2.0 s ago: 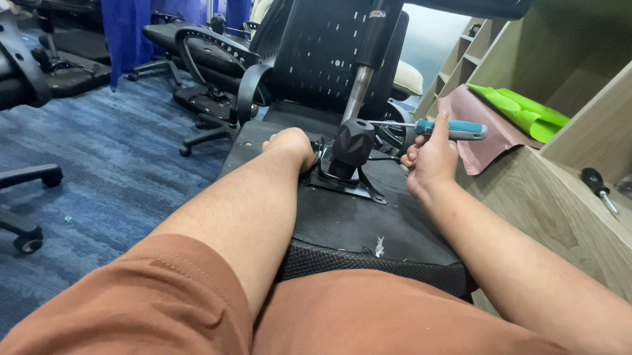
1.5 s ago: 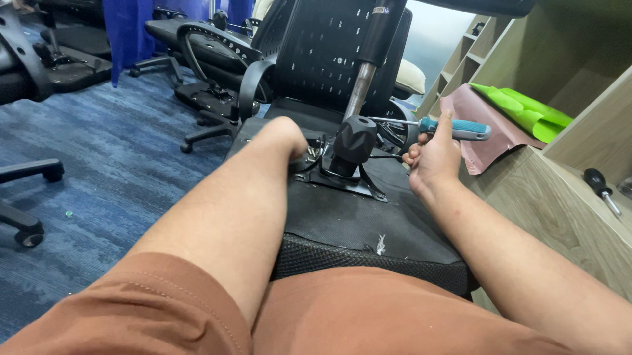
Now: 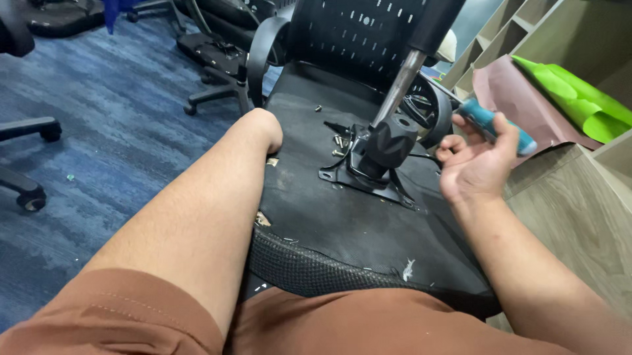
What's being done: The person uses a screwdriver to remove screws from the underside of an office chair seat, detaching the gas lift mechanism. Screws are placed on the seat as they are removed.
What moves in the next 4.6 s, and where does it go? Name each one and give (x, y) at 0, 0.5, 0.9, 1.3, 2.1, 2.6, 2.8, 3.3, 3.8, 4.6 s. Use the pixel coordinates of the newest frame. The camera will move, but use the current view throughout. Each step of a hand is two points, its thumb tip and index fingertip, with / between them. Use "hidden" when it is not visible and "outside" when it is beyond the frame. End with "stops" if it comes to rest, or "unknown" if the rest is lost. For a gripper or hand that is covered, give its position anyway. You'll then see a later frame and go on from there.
teal-handled screwdriver: (476, 112) (445, 92) (340, 79) (338, 75) (365, 78) (371, 94) (369, 93) (370, 97) (367, 102) (362, 103)
left hand: (263, 149)/(265, 148) (273, 157)/(271, 145) (280, 155)/(278, 145) (279, 146)/(274, 142) (324, 176)/(315, 161) (339, 149)/(333, 147) (337, 149)/(333, 148) (328, 158)/(331, 156) (308, 127)/(301, 123) (277, 123)/(283, 98)
right hand: (503, 117)/(472, 114) (473, 87)/(459, 94) (351, 81)/(348, 65) (348, 73)/(349, 61) (371, 78)/(375, 64) (378, 91)/(387, 82) (378, 89)/(385, 82) (376, 94)/(382, 87) (371, 102)/(376, 91) (367, 102)/(373, 92)

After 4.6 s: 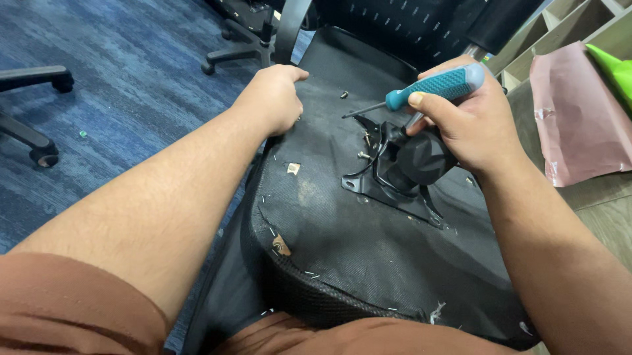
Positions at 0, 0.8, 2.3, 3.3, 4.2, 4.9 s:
teal-handled screwdriver: (408, 98) (373, 63) (367, 60) (365, 69) (349, 55) (331, 43)
left hand: (295, 105)/(303, 72) (292, 107)/(312, 79) (300, 120)/(296, 66) (300, 120)/(303, 93) (308, 119)/(309, 112) (310, 114)/(310, 112)
right hand: (415, 98)/(425, 84) (380, 65)/(387, 45) (389, 46)/(408, 12) (382, 52)/(399, 15) (375, 18)/outside outside

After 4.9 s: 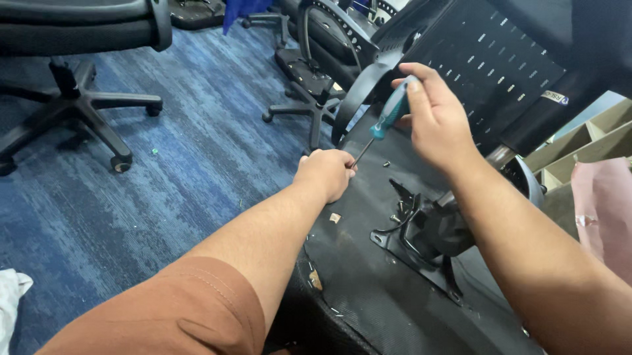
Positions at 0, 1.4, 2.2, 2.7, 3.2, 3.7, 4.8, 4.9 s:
teal-handled screwdriver: (384, 122) (393, 125) stops
right hand: (409, 85)/(400, 67) (425, 97)/(421, 76) (414, 94)/(418, 72) (428, 99)/(423, 77) (432, 96)/(427, 75) (424, 91)/(422, 75) (419, 94)/(422, 87) (425, 92)/(423, 80)

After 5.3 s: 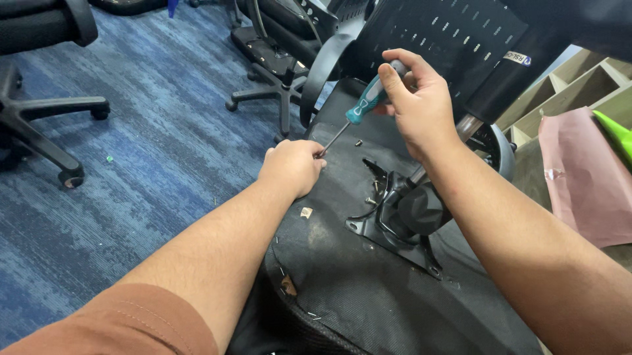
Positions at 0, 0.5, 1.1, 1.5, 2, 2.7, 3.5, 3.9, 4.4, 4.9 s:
teal-handled screwdriver: (359, 109) (359, 111) (360, 107) (358, 108) (358, 110) (360, 112) (357, 110) (386, 76) (358, 110) (368, 97)
left hand: (324, 163)/(323, 156) (320, 163)/(315, 158) (321, 160)/(321, 155) (323, 161)/(320, 160) (326, 165)/(318, 160) (322, 162)/(320, 160) (332, 140)/(327, 107) (415, 117)/(401, 102) (459, 128)/(430, 119) (393, 89)/(382, 53)
right hand: (384, 69)/(381, 57) (383, 68)/(381, 52) (397, 70)/(391, 51) (395, 73)/(389, 52) (376, 68)/(377, 58) (392, 70)/(386, 51) (380, 74)/(379, 55) (371, 93)/(377, 57) (370, 93)/(378, 61) (371, 98)/(382, 45)

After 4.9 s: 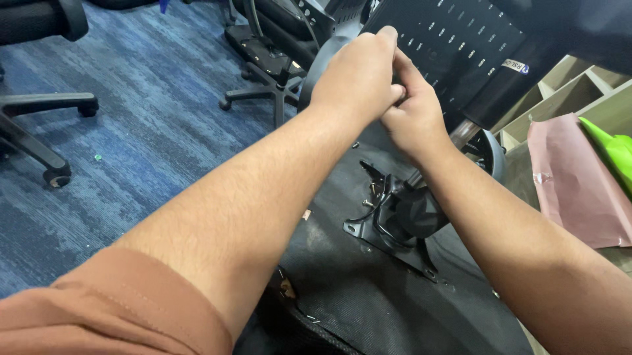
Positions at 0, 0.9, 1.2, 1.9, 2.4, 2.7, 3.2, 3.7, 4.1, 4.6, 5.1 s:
teal-handled screwdriver: (369, 97) (388, 71) (382, 66) (378, 65) (378, 68) (381, 68) stops
left hand: (395, 90)/(386, 53) (398, 82)/(381, 56) (391, 78)/(379, 51) (392, 74)/(379, 27) (388, 80)/outside (384, 84)/(376, 4) (384, 87)/(378, 17) (388, 84)/(382, 25) (393, 79)/(382, 15) (390, 84)/(375, 27) (386, 86)/(377, 42)

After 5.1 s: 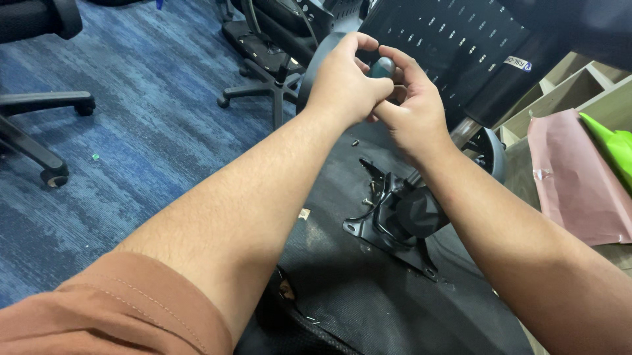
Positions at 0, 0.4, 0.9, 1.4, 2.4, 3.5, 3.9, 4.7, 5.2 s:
left hand: (384, 86)/(375, 42) (387, 86)/(371, 44) (388, 82)/(371, 39) (390, 79)/(368, 32) (390, 85)/(381, 13) (389, 85)/(384, 4) (390, 86)/(389, 7) (395, 87)/(399, 19) (393, 86)/(393, 25)

